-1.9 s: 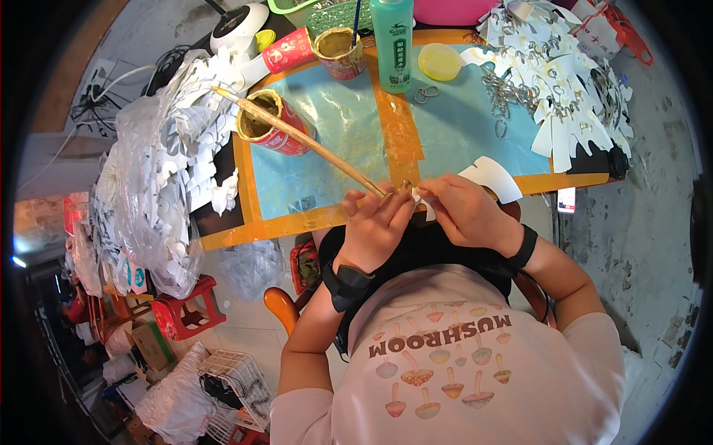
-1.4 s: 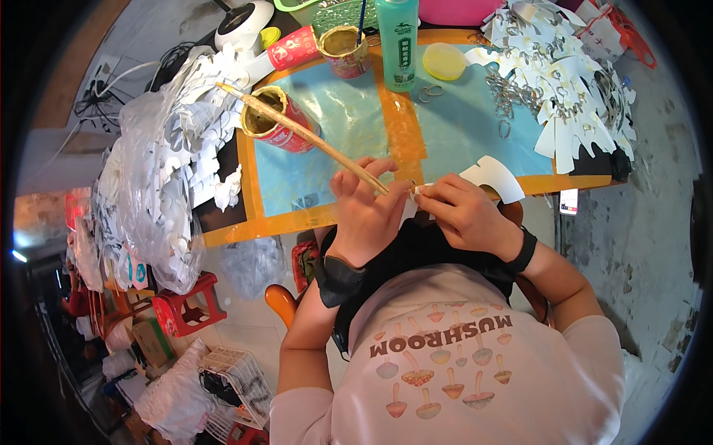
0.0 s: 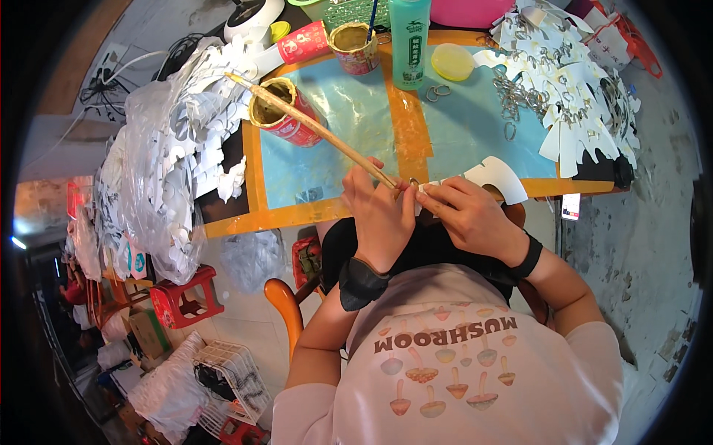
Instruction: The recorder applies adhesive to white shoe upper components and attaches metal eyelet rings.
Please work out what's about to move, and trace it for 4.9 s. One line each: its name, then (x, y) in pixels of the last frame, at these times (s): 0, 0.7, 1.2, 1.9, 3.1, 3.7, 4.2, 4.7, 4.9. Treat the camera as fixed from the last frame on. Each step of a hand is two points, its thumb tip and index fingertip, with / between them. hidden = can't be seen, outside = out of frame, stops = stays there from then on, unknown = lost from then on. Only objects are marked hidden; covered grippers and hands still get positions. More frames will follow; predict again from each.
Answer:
left hand: (410, 191)/(403, 187) (407, 198)/(396, 200) (403, 198)/(399, 187) (407, 201)/(408, 190) (407, 195)/(407, 192) (406, 197)/(408, 191) (396, 214)/(410, 205) (387, 220)/(407, 204) (390, 220)/(406, 206)
right hand: (445, 213)/(425, 195) (446, 214)/(423, 194) (444, 214)/(424, 194) (449, 207)/(434, 185) (432, 206)/(430, 192) (433, 198)/(430, 186) (443, 211)/(434, 198) (440, 217)/(437, 204) (442, 217)/(436, 200)

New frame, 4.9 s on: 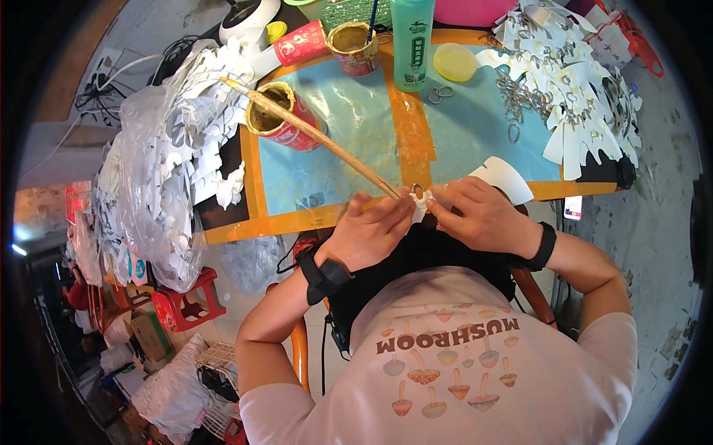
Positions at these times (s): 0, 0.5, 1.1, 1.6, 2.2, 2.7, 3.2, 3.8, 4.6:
white shoe upper piece with metal ring: (476, 178) (475, 180) (495, 180) (450, 226) (475, 240) (471, 230) (486, 229) (490, 241) (483, 216)
left hand: (393, 224)/(409, 211) (398, 224)/(414, 207) (392, 222)/(417, 209) (458, 233)/(450, 218) (481, 247)/(476, 229) (478, 241)/(449, 198) (489, 224)/(490, 222) (488, 229)/(491, 224) (487, 220)/(493, 216)
right hand: (445, 222)/(440, 205) (453, 225)/(440, 217) (431, 202)/(424, 187) (472, 231)/(473, 193) (498, 242)/(496, 236) (498, 228)/(496, 227) (511, 211)/(502, 216) (500, 228)/(510, 223) (530, 196)/(503, 200)

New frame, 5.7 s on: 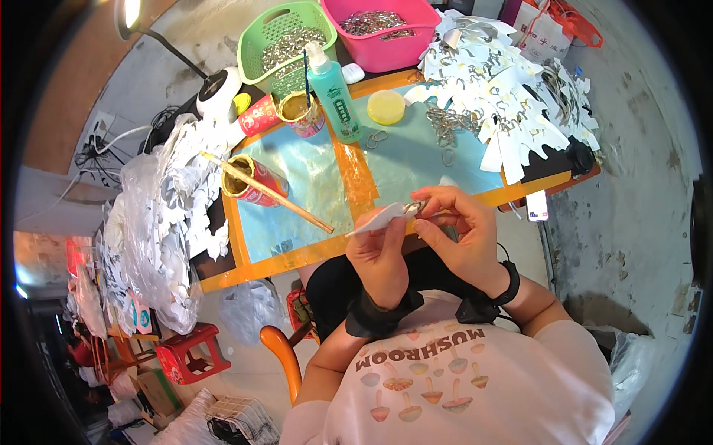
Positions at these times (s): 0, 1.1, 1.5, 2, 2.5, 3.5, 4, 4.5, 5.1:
white shoe upper piece with metal ring: (390, 216) (419, 202) (414, 211) (418, 215) (412, 212) (398, 186) (438, 195) (442, 201) (447, 203)
left hand: (397, 221)/(394, 212) (405, 225)/(404, 213) (394, 218)/(392, 215) (402, 224)/(398, 221) (415, 219)/(378, 198) (394, 206)/(365, 198) (432, 212)/(401, 192) (449, 222)/(420, 200) (452, 225)/(430, 205)
right hand: (419, 222)/(427, 209) (422, 223)/(430, 213) (421, 223)/(430, 216) (428, 216)/(437, 210) (434, 217)/(441, 205) (413, 215)/(408, 210) (448, 218)/(445, 214) (459, 228)/(459, 228) (462, 227)/(464, 231)

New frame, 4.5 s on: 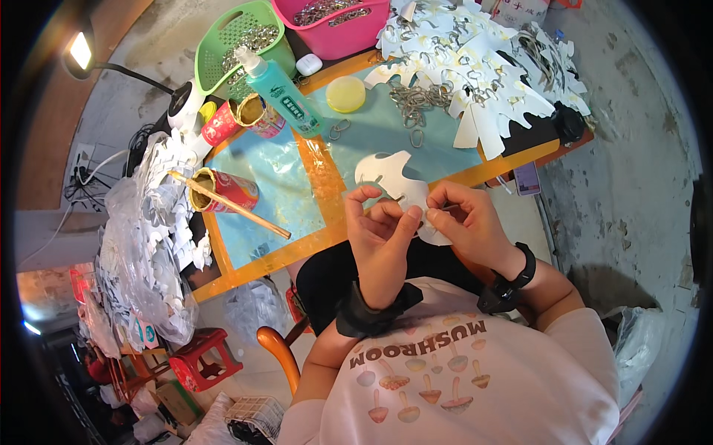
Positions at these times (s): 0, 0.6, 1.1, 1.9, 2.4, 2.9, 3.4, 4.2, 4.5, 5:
white shoe upper piece with metal ring: (407, 189) (415, 189) (424, 185) (444, 180) (448, 181) (450, 177) (451, 180) (409, 160) (408, 164) (405, 166)
left hand: (415, 211)/(382, 191) (421, 213)/(396, 194) (430, 213)/(403, 192) (441, 219)/(438, 216) (444, 222)/(437, 217) (440, 227)/(434, 221) (433, 224)/(427, 222) (398, 200)/(403, 195) (394, 200)/(395, 200) (393, 199)/(393, 201)
right hand: (429, 216)/(429, 216) (434, 214)/(438, 218) (440, 216)/(436, 210) (453, 202)/(442, 191) (451, 191)/(437, 188) (447, 187)/(442, 195) (457, 177)/(447, 191) (539, 203)/(545, 185) (534, 187)/(546, 176) (528, 185)/(538, 175)

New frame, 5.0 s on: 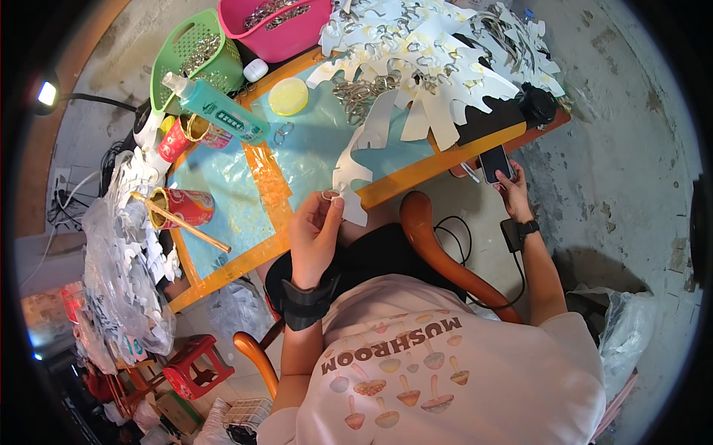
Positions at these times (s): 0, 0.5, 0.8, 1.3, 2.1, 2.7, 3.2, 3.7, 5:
white shoe upper piece with metal ring: (351, 165) (348, 168) (348, 169) (376, 187) (352, 253) (339, 243) (336, 241) (349, 228) (352, 238)
left hand: (339, 200)/(341, 202) (333, 198)/(333, 205) (329, 197)/(331, 204) (326, 216)/(338, 217) (331, 247)/(348, 251) (339, 255)/(328, 243) (329, 243)/(326, 237) (324, 231)/(320, 228) (340, 243)/(345, 234)
right hand: (498, 172)/(509, 161) (512, 166)/(511, 163) (518, 168)/(516, 164) (471, 183)/(468, 172) (356, 241)/(356, 242) (356, 232)/(353, 228) (346, 236)/(339, 226) (344, 238)/(330, 211) (341, 215)/(350, 224)

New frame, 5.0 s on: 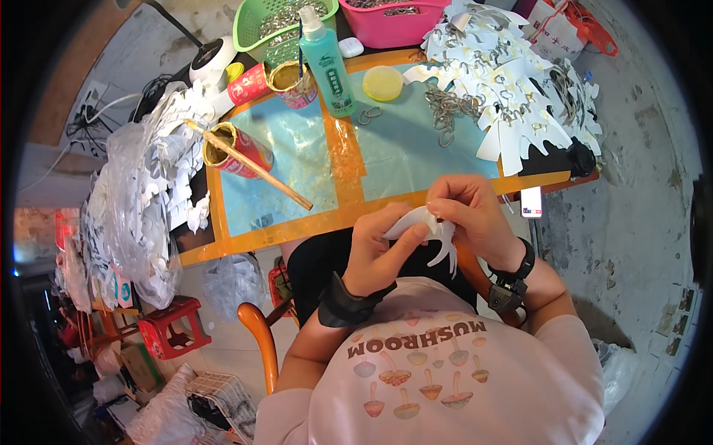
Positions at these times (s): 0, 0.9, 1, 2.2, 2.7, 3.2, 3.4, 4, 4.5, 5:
white shoe upper piece with metal ring: (435, 229) (428, 225) (430, 229) (425, 194) (434, 183) (417, 205) (401, 210) (393, 206) (363, 211) (361, 213)
left hand: (422, 231)/(425, 225) (418, 216)/(424, 201) (413, 217)/(423, 204) (413, 214)/(409, 201) (412, 223)/(415, 200) (416, 217)/(437, 211) (421, 219)/(423, 212) (415, 223)/(411, 210) (383, 219)/(382, 213) (375, 219)/(377, 214)
right hand: (433, 206)/(435, 216) (440, 217)/(442, 219) (438, 218)/(443, 220) (465, 187)/(449, 163) (445, 215)/(431, 185) (443, 226)/(428, 175) (441, 230)/(424, 181) (424, 208)/(426, 214) (452, 165)/(451, 191) (430, 188)/(422, 194)

